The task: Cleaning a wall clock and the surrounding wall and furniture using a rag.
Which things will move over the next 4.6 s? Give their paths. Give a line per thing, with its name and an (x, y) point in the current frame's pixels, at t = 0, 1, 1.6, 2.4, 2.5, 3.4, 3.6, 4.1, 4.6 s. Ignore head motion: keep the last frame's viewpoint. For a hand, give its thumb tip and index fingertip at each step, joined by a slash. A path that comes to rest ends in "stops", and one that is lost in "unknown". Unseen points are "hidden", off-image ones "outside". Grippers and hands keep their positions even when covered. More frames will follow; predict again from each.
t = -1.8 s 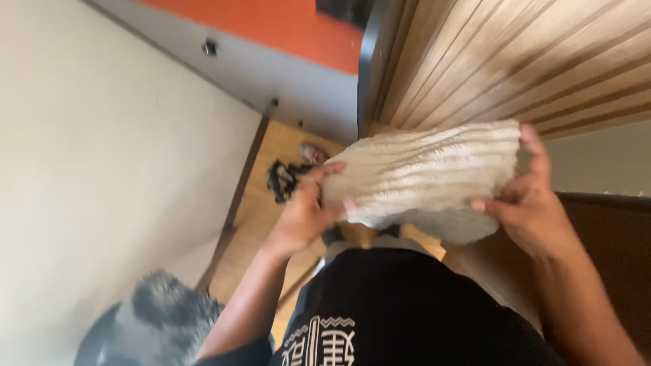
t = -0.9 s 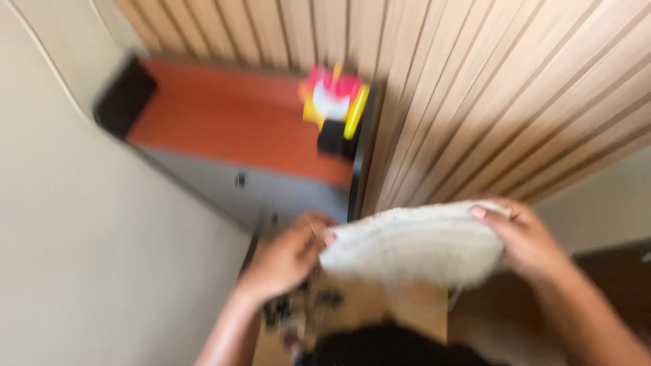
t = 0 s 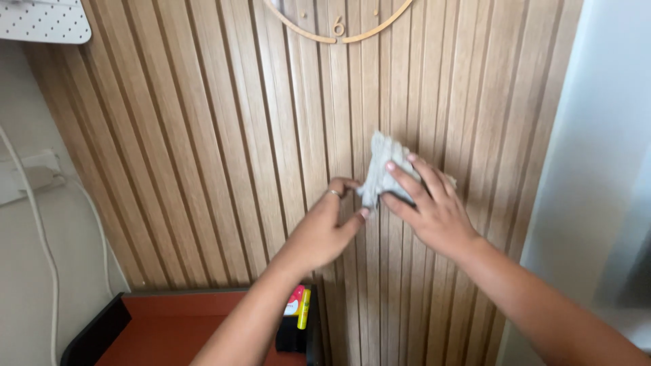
light grey rag: (395, 171) (425, 50) (429, 59) (429, 71) (428, 70) (423, 113) (483, 163) (442, 215) (441, 182)
transparent wall clock with wooden rim: (339, 8) (339, 8) outside outside outside (375, 72) (374, 132) (399, 159) (396, 157)
left hand: (362, 215)/(356, 188) (354, 27)/(336, 34) (348, 8)/(333, 17) (344, 1)/outside (346, 1)/outside (323, 167)/(313, 160) (341, 224)/(326, 215) (369, 256)/(353, 244) (365, 246)/(350, 234)
right hand: (394, 198)/(389, 195) (394, 83)/(407, 43) (393, 110)/(413, 50) (385, 129)/(415, 60) (385, 128)/(415, 60) (410, 137)/(414, 115) (472, 178)/(497, 150) (422, 243)/(409, 221) (423, 217)/(415, 187)

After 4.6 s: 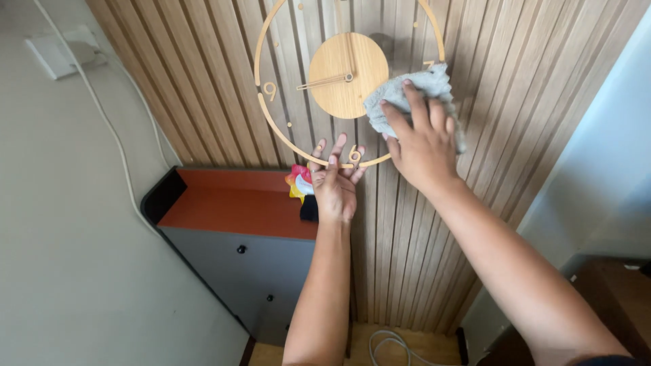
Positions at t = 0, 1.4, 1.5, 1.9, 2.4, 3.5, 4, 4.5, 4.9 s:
light grey rag: (415, 102) (435, 117) (422, 124) (428, 103) (440, 82) (455, 107) (453, 104) (468, 111) (478, 130)
transparent wall clock with wooden rim: (349, 76) (343, 120) (344, 119) (347, 119) (344, 128) (346, 129) (352, 135) (369, 145) (369, 148)
left hand: (331, 156)/(321, 143) (320, 187)/(313, 175) (323, 186)/(316, 174) (324, 183)/(316, 172) (315, 194)/(308, 180) (312, 193)/(306, 182) (311, 198)/(307, 180) (311, 195)/(310, 181) (306, 195)/(305, 179)
right hand: (391, 135)/(384, 105) (417, 151)/(399, 120) (400, 154)/(381, 133) (409, 133)/(391, 103) (429, 109)/(402, 82) (436, 118)/(427, 94) (454, 116)/(434, 88) (467, 80)/(458, 84) (464, 89)/(458, 105)

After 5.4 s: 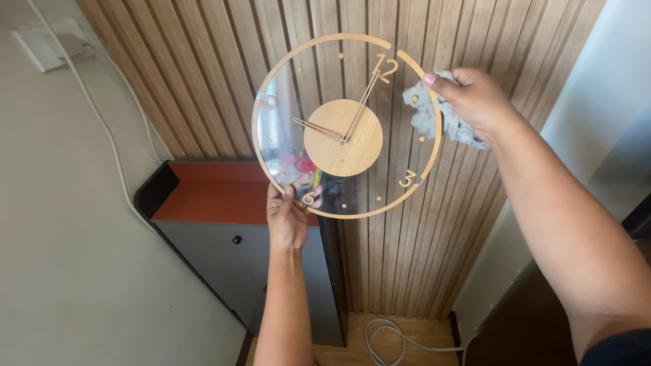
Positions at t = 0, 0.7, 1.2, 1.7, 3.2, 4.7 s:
light grey rag: (444, 112) (436, 92) (440, 92) (441, 93) (382, 172) (384, 169)
transparent wall clock with wooden rim: (343, 137) (348, 136) (351, 136) (353, 137) (327, 116) (318, 113)
right hand: (430, 79)/(431, 94) (437, 104)/(437, 90) (445, 101)/(443, 87) (445, 102)/(444, 88) (361, 180)/(353, 170) (375, 177)/(362, 156)

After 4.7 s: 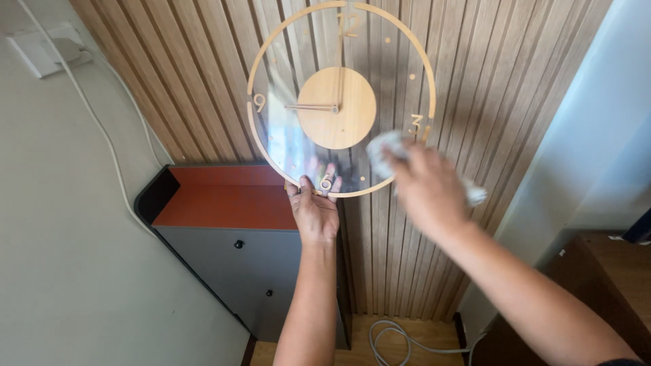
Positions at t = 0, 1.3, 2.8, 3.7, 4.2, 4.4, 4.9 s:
light grey rag: (407, 163) (403, 47) (532, 112) (511, 68) (412, 121) (391, 174) (470, 164)
transparent wall clock with wooden rim: (337, 108) (403, 122) (438, 100) (421, 136) (409, 137) (395, 132) (381, 127)
left hand: (300, 178)/(293, 171) (348, 169)/(346, 146) (316, 154)/(321, 130) (325, 165)/(341, 154) (322, 170)/(338, 156) (311, 172)/(327, 160) (289, 173)/(306, 157)
right hand: (397, 171)/(385, 150) (401, 64)/(373, 28) (569, 97)/(575, 79) (502, 87)/(516, 41) (362, 138)/(351, 107) (353, 194)/(342, 178) (441, 174)/(429, 155)

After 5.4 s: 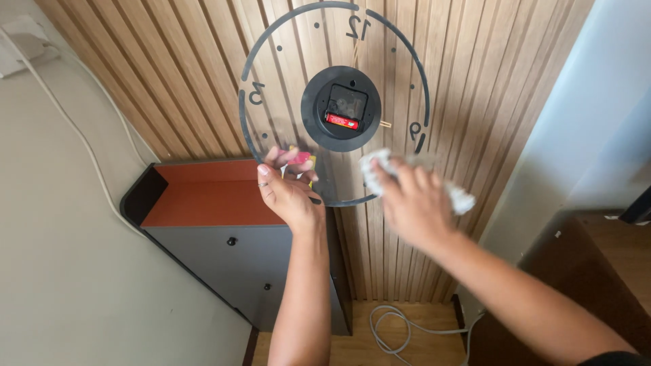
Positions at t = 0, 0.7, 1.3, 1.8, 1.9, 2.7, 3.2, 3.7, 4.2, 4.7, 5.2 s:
light grey rag: (407, 178) (394, 194) (378, 213) (427, 160) (433, 146) (336, 191) (328, 163) (321, 175) (359, 158) (431, 121) (441, 127)
transparent wall clock with wooden rim: (341, 109) (331, 103) (341, 94) (406, 49) (404, 52) (263, 116) (249, 100) (254, 82) (269, 66) (331, 31) (338, 79)
left hand: (258, 167)/(272, 149) (254, 172)/(266, 153) (274, 169)/(286, 151) (397, 160)/(351, 125) (439, 173)/(380, 124) (258, 212)/(268, 179) (219, 201)/(237, 171) (222, 183)/(241, 158) (232, 176)/(251, 148) (267, 149)/(290, 122) (185, 107)/(226, 95)
right hand: (386, 191)/(373, 163) (374, 207)/(359, 184) (378, 196)/(385, 186) (426, 143)/(435, 134) (419, 138)/(427, 128) (331, 199)/(312, 182) (329, 187)/(308, 147) (326, 194)/(298, 163) (355, 175)/(337, 142) (427, 104)/(469, 62) (440, 118)/(473, 74)

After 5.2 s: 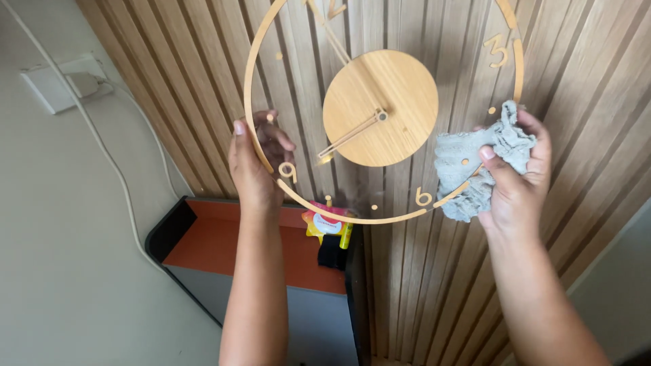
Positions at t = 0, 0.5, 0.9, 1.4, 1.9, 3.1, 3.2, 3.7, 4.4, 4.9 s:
light grey rag: (480, 165) (466, 150) (465, 156) (521, 138) outside outside outside outside outside outside
transparent wall clock with wooden rim: (380, 109) (374, 107) (362, 102) (430, 29) outside outside outside outside outside hidden
left hand: (234, 123)/(272, 114) (250, 138)/(275, 133) (239, 146)/(263, 138) (261, 19)/(322, 16) outside outside outside outside outside outside
right hand: (481, 156)/(520, 116) (427, 161)/(448, 116) (444, 176)/(460, 137) (527, 100)/(528, 90) outside outside outside outside outside outside

